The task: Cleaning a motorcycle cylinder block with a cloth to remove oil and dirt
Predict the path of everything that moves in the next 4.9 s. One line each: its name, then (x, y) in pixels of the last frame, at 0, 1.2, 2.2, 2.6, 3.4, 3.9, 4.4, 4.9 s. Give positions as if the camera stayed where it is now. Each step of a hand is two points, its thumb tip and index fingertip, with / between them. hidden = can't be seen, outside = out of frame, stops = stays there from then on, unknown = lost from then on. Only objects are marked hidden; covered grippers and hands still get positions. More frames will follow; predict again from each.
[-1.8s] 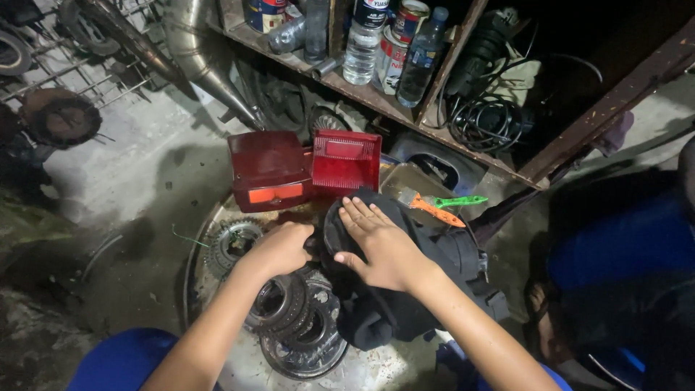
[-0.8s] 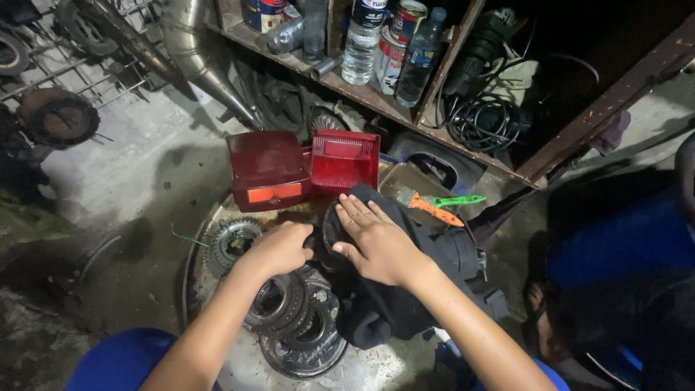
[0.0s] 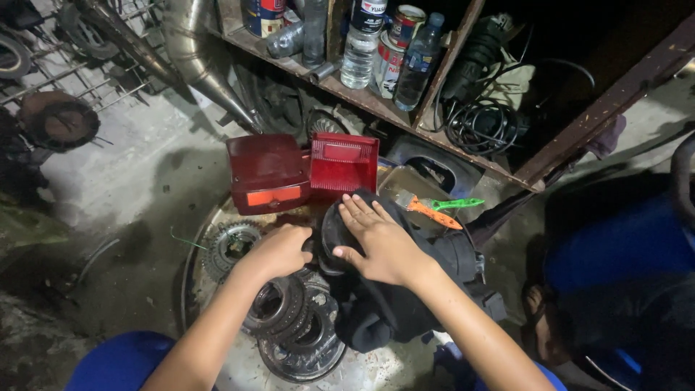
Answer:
right hand: (335, 252)/(342, 207) (332, 252)/(338, 213) (329, 256)/(341, 212) (332, 270)/(340, 222) (344, 252)/(348, 212) (334, 255)/(342, 209) (335, 272)/(339, 222) (329, 253)/(335, 212)

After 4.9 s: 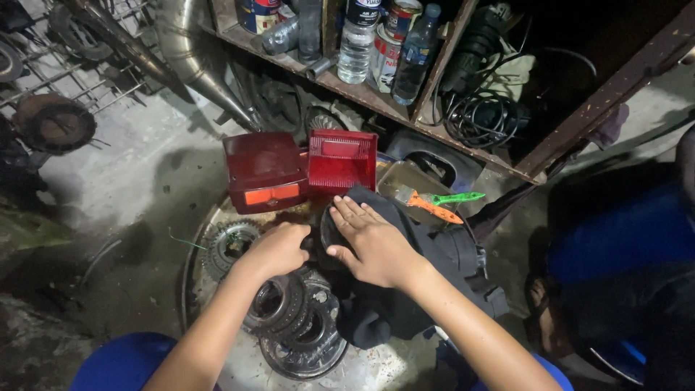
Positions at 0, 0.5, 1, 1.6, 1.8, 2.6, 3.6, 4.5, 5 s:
right hand: (328, 251)/(333, 210) (339, 249)/(342, 209) (324, 262)/(330, 214) (325, 268)/(330, 218) (323, 258)/(330, 211) (332, 250)/(339, 205) (324, 255)/(329, 210) (331, 247)/(338, 206) (332, 241)/(336, 207)

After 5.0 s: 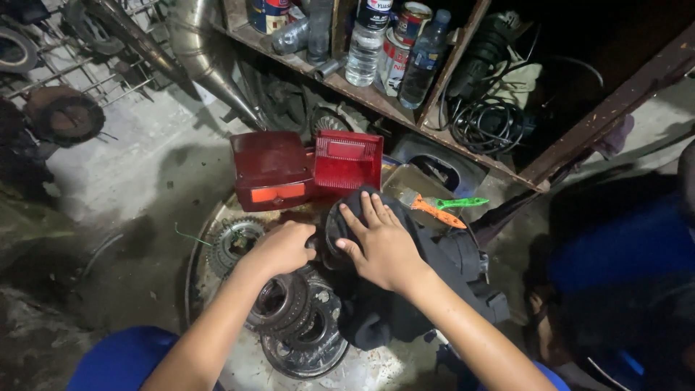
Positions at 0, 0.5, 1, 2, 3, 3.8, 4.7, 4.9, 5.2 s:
right hand: (338, 241)/(342, 207) (337, 253)/(338, 216) (339, 244)/(340, 206) (343, 249)/(352, 207) (352, 245)/(365, 205) (340, 250)/(351, 207) (348, 244)/(361, 203) (349, 245)/(362, 204) (342, 243)/(357, 202)

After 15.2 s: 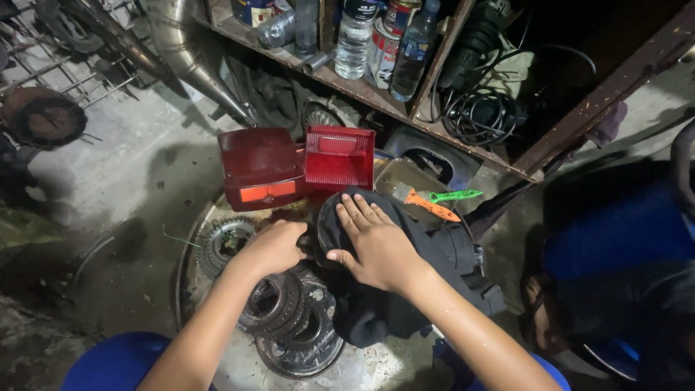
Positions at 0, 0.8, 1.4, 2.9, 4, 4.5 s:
left hand: (307, 256)/(307, 230) (306, 254)/(310, 230) (305, 252)/(311, 231) (306, 251)/(308, 230) (297, 248)/(307, 228) (294, 248)/(308, 229)
right hand: (327, 254)/(340, 208) (329, 255)/(340, 207) (329, 254)/(341, 208) (327, 248)/(341, 211) (327, 261)/(331, 219) (329, 252)/(329, 213)

